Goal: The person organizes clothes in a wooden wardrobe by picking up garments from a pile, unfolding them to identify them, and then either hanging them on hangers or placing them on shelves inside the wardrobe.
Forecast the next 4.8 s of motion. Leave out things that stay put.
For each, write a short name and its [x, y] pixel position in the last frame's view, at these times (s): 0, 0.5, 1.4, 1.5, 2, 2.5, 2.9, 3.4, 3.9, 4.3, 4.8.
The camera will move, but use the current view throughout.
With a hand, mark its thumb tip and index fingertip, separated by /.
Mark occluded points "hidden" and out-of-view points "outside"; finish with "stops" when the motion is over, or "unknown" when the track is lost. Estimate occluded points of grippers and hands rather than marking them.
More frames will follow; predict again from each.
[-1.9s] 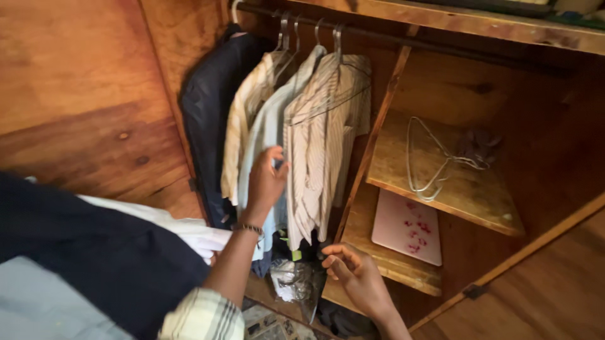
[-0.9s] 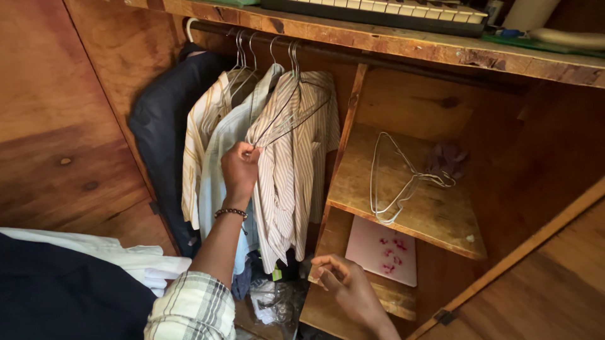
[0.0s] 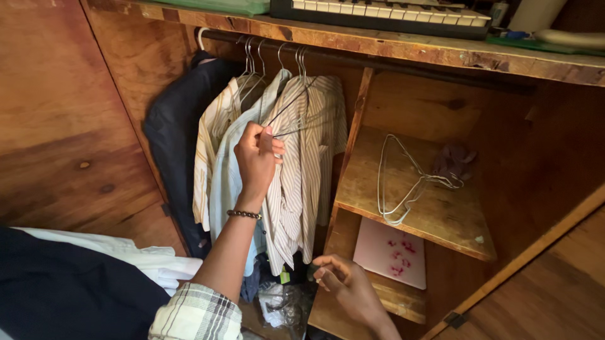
black wire hanger: [304, 112] [294, 153] [298, 190] [314, 194] [409, 198] [404, 182] stops
white wire hanger: hidden hidden hidden hidden [293, 119] [293, 119] [293, 119] [293, 119] [292, 120] [296, 121] [305, 113]
left hand: [270, 127]/[273, 138] [249, 184]/[253, 194] [279, 301]/[269, 286] [280, 306]/[271, 288] [258, 300]/[262, 294] [260, 303]/[263, 300] [264, 301]/[266, 298] [259, 262]/[264, 266] [253, 150]/[245, 147] [255, 149]/[252, 148] [266, 133]/[268, 134]
right hand: [319, 272]/[315, 265] [319, 269]/[313, 264] [303, 269]/[295, 258] [318, 273]/[309, 258] [400, 261]/[388, 250] [420, 206]/[405, 202] [413, 222]/[425, 209] [416, 233]/[416, 227] [360, 264]/[354, 267] [362, 269]/[356, 271] [361, 272]/[356, 273]

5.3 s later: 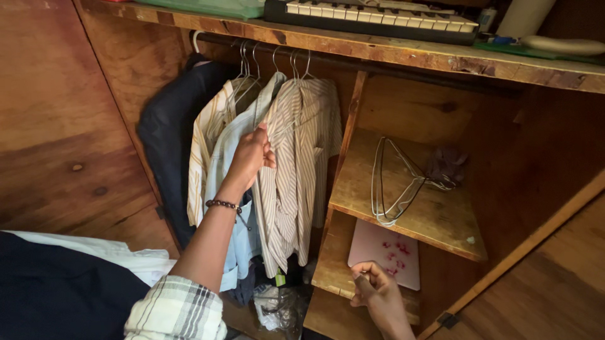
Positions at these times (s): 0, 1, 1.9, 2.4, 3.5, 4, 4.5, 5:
white wire hanger: [302, 110] [269, 196] [355, 210] [408, 187] [394, 182] stops
left hand: [264, 124]/[266, 145] [252, 291]/[248, 298] [277, 299]/[275, 297] [266, 291]/[268, 294] [266, 278]/[268, 281] [242, 184]/[244, 185] [257, 141]/[262, 144] [256, 126]/[261, 144]
right hand: [357, 273]/[352, 275] [307, 266]/[298, 259] [351, 271]/[341, 266] [419, 213]/[402, 211] [411, 218]/[407, 217] [339, 280]/[334, 287] [336, 292]/[335, 295] [339, 292]/[337, 295]

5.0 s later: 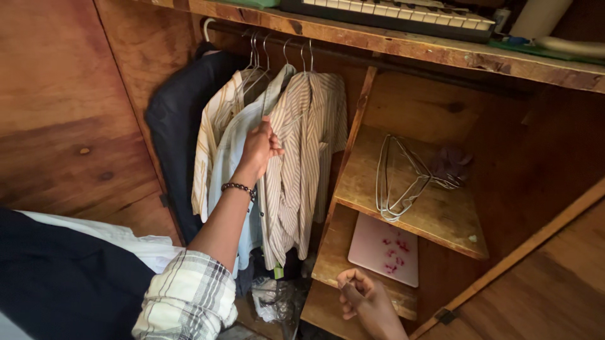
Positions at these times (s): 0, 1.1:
white wire hanger: [303, 107] [267, 204]
left hand: [266, 117]/[270, 135] [255, 296]/[252, 296]
right hand: [342, 284]/[340, 286] [277, 266]/[270, 259]

